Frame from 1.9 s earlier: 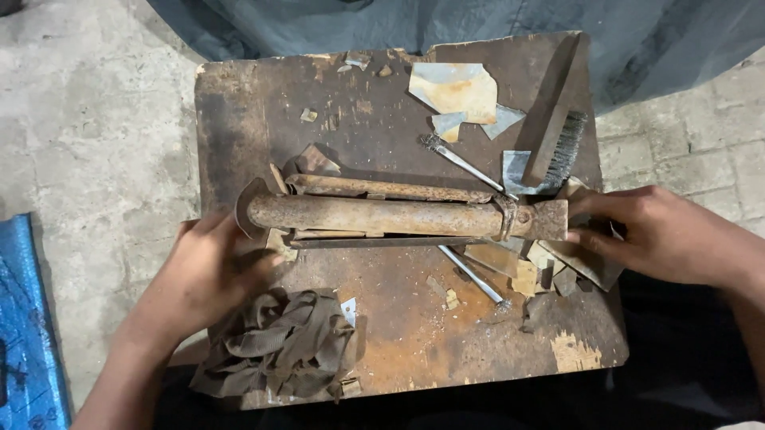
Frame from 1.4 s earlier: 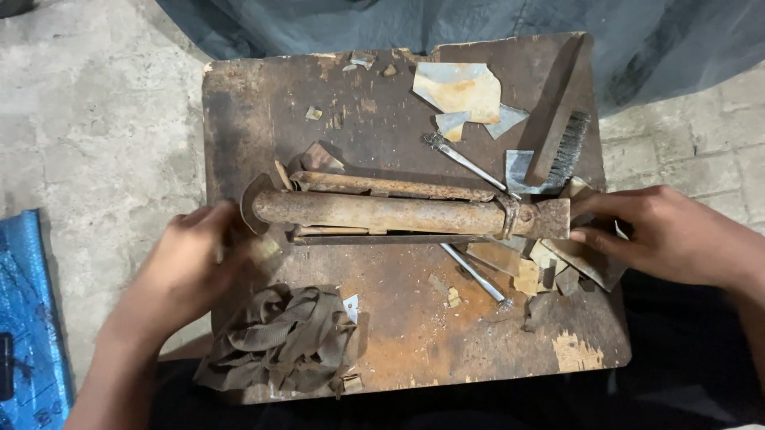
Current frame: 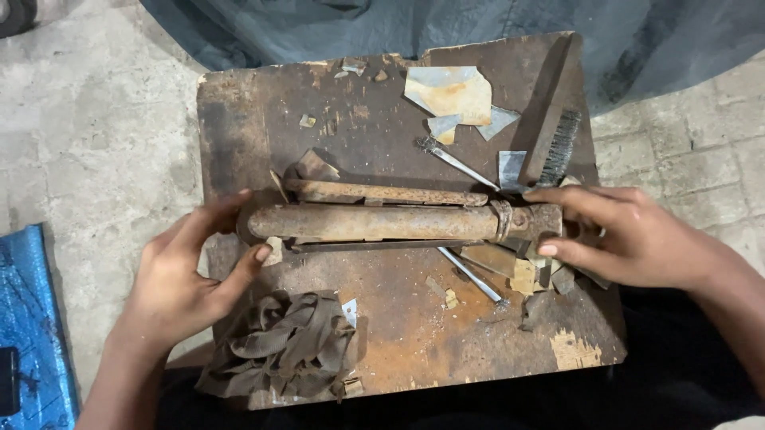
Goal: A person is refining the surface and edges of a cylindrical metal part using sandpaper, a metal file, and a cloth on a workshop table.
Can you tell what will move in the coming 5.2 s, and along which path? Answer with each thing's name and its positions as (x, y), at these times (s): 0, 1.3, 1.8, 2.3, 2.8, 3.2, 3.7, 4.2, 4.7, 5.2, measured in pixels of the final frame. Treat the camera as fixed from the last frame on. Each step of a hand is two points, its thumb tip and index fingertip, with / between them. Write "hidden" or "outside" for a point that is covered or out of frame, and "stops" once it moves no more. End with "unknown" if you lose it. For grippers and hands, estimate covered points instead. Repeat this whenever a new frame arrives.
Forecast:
rusty cylindrical metal part with folding legs: (394, 221) (389, 219) (390, 219) (388, 218) (389, 217) (388, 217) (394, 220) (365, 230) (372, 228) (388, 223)
small rusty metal clip: hidden hidden hidden hidden (588, 218) (574, 211) (614, 159) (548, 186) (491, 210) (440, 231)
rust-stained grey rectangular sandpaper sheet: (581, 255) (581, 255) (581, 255) (575, 239) (581, 247) stops
left hand: (262, 255)/(245, 194) (247, 255)/(239, 219) (255, 258)/(243, 217) (255, 256)/(242, 215) (253, 257)/(246, 214) (254, 256)/(250, 217) (269, 253)/(260, 215) (267, 270)/(271, 212) (267, 273)/(271, 214) (274, 266)/(275, 213)
right hand: (549, 251)/(526, 199) (550, 203)/(559, 210) (567, 239)/(560, 184) (608, 248)/(594, 224) (605, 234)/(593, 226) (591, 224)/(579, 216) (629, 164)/(627, 166) (451, 224)/(450, 222) (489, 219)/(495, 220) (446, 244)/(447, 245)

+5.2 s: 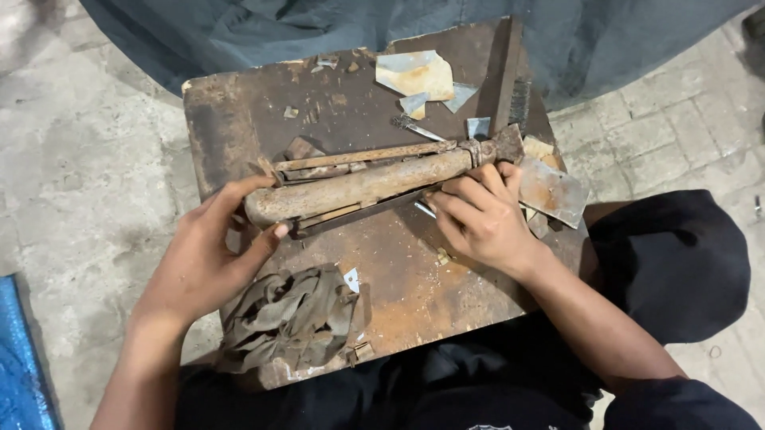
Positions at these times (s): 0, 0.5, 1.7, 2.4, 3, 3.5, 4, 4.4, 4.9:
small pale blue sandpaper scrap: (351, 279) (351, 279) (351, 279) (392, 307) (403, 348) hidden hidden hidden hidden
small rusty metal clip: (427, 195) (405, 247) stops
left hand: (282, 232)/(278, 184) (283, 233)/(278, 183) (292, 249)/(259, 167) (263, 215)/(258, 168) (246, 209)/(265, 166) (261, 215)/(266, 166) (257, 203)/(271, 172) (260, 205)/(274, 169) (265, 206)/(277, 172)
right hand: (434, 200)/(434, 200) (436, 180)/(440, 179) (372, 295)/(357, 270) (420, 353)/(392, 323) (428, 353)/(415, 353) (498, 174)/(466, 174) (467, 158)/(452, 168) (486, 157)/(439, 168) (480, 156)/(435, 170)

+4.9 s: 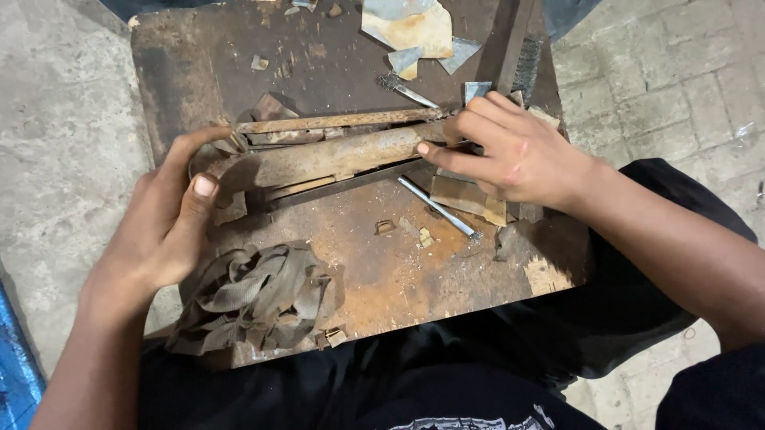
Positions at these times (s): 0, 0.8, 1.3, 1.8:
left hand: (209, 180)/(233, 137) (207, 185)/(232, 138) (206, 186)/(232, 138) (201, 187)/(213, 131)
right hand: (476, 128)/(421, 142) (434, 170)/(429, 146) (445, 144)/(430, 143) (467, 133)/(428, 147)

